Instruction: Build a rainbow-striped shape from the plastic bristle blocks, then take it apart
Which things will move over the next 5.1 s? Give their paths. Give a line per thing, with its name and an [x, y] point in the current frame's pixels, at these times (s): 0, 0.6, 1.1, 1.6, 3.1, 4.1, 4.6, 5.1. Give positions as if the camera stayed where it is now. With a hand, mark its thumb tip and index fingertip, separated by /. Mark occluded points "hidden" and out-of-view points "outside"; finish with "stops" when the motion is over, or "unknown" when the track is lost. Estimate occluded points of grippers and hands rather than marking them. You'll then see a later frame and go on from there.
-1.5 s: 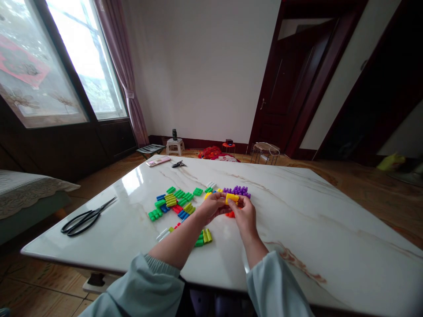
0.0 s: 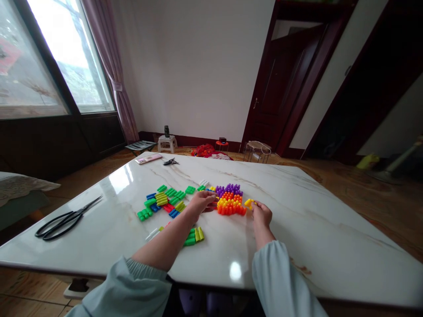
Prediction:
yellow bristle block: [200, 194] [200, 194] [200, 194] [200, 194] [192, 183] [193, 185] [216, 199] [234, 191]
blue bristle block: [209, 192] [209, 192] [209, 192] [209, 192] [200, 186] [200, 210] hidden hidden
left hand: [220, 196]/[217, 196] [217, 195]/[214, 195] [209, 196]/[207, 195] [188, 197]/[190, 192] [192, 184]/[194, 187] [200, 181]/[196, 191] [216, 204]/[214, 206] [207, 209]/[212, 211]

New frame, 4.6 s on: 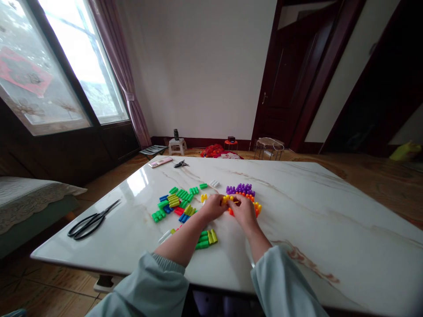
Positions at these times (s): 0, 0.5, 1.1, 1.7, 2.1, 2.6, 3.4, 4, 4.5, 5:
yellow bristle block: [227, 200] [245, 191] [252, 189] [267, 194] [265, 204] [259, 205] [257, 205] hidden hidden hidden
yellow bristle block: [204, 198] [204, 198] [204, 198] [204, 198] [204, 198] [204, 198] [220, 200] [234, 202] [235, 199] [267, 207]
left hand: [227, 205]/[226, 207] [218, 211]/[224, 212] [222, 206]/[228, 200] [223, 196]/[222, 200] [222, 200]/[224, 200] [223, 202]/[228, 200] [204, 200]/[210, 194] [229, 205]/[234, 195] [236, 202]/[242, 194] [226, 201]/[231, 198]
right hand: [228, 199]/[227, 196] [247, 192]/[247, 193] [256, 190]/[255, 191] [270, 196]/[270, 193] [269, 204]/[268, 200] [263, 203]/[259, 201] [264, 193]/[261, 194] [238, 207]/[235, 197] [237, 202]/[237, 197] [269, 210]/[267, 205]

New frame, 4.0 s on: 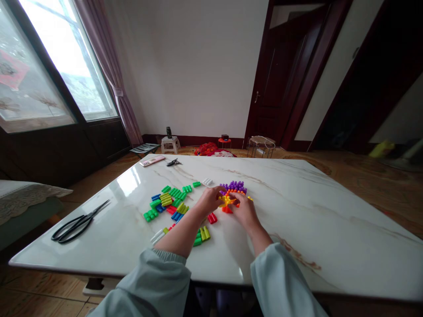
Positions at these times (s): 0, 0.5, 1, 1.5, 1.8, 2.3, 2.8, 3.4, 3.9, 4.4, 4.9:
yellow bristle block: [226, 199] [227, 196] [257, 203] [255, 207] [252, 204] [249, 198] stops
left hand: [221, 202]/[226, 193] [228, 200]/[233, 192] [219, 198]/[223, 196] [219, 199]/[224, 196] [218, 200]/[223, 197] [224, 208]/[227, 200] [227, 208]/[229, 201] [228, 210]/[229, 199] [224, 212]/[226, 205] [227, 214]/[227, 205] [222, 213]/[222, 205]
right hand: [230, 204]/[227, 194] [229, 199]/[228, 194] [259, 206]/[258, 201] [256, 210]/[253, 205] [254, 209]/[252, 204] [246, 207]/[245, 201] [245, 208]/[242, 201] [245, 209]/[242, 200] [247, 209]/[241, 201] [244, 211]/[238, 201] [237, 211]/[234, 201]

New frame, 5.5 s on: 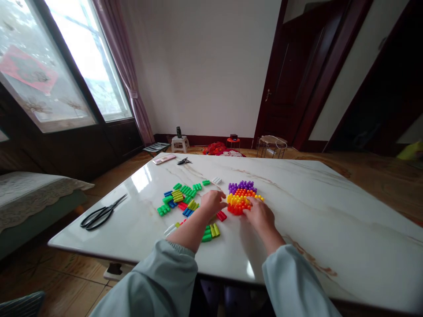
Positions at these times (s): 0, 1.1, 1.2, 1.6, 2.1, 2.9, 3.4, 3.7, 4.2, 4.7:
olive green bristle block: hidden [216, 193] [223, 196] [230, 206] [246, 195] [260, 216] [255, 219] stops
left hand: [227, 205]/[225, 199] [217, 195]/[214, 185] [226, 199]/[222, 189] [212, 206]/[213, 200] [203, 264]/[217, 249] [227, 233]/[232, 221] [237, 230]/[240, 223] [240, 231]/[247, 223] [242, 231]/[249, 220] [242, 233]/[246, 218]
right hand: [247, 210]/[247, 197] [239, 200]/[241, 198] [232, 201]/[235, 197] [233, 208]/[234, 207] [249, 197]/[251, 196] [266, 219]/[263, 215] [258, 214]/[250, 210] [247, 217]/[240, 213] [249, 215]/[241, 210] [259, 228]/[258, 217]

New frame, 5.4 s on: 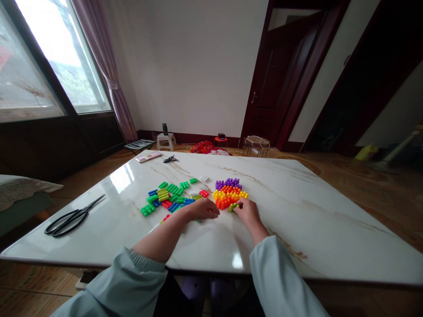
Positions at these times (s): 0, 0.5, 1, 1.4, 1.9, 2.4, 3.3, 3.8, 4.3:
olive green bristle block: hidden hidden hidden hidden [219, 199] [227, 200] [242, 205] [238, 207] [238, 207]
left hand: [215, 216]/[219, 215] [165, 185]/[168, 181] [166, 201]/[167, 191] [167, 190]/[168, 191] [217, 203]/[220, 202] [221, 197]/[225, 196] [211, 197]/[215, 197] [171, 191]/[172, 183] [169, 195]/[166, 186]
right hand: [236, 208]/[236, 206] [234, 208]/[234, 205] [235, 203]/[236, 201] [234, 198]/[233, 200] [220, 204]/[218, 195] [230, 203]/[231, 199] [245, 208]/[244, 203] [238, 200]/[237, 198] [231, 200]/[229, 199]

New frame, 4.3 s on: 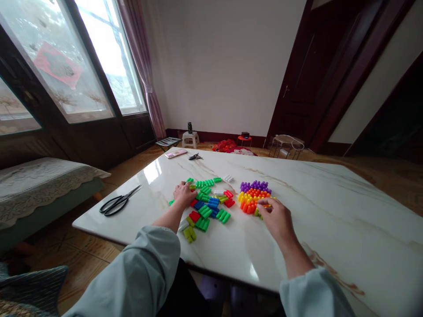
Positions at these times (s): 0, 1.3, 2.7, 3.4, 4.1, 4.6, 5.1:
olive green bristle block: hidden [205, 177] [259, 204] [278, 198] [274, 219] [273, 216] hidden
blue bristle block: hidden hidden hidden [228, 194] [232, 193] [233, 194] [240, 200]
left hand: [195, 191]/[191, 183] [206, 174]/[209, 179] [260, 198]/[252, 208] [230, 191]/[229, 186] [236, 197]/[233, 187] [237, 198]/[234, 190] [243, 206]/[241, 196]
right hand: [260, 205]/[258, 204] [253, 207]/[250, 207] [252, 203]/[256, 202] [281, 199]/[284, 198] [278, 222]/[275, 216] [271, 220]/[275, 225] [259, 210]/[260, 212]

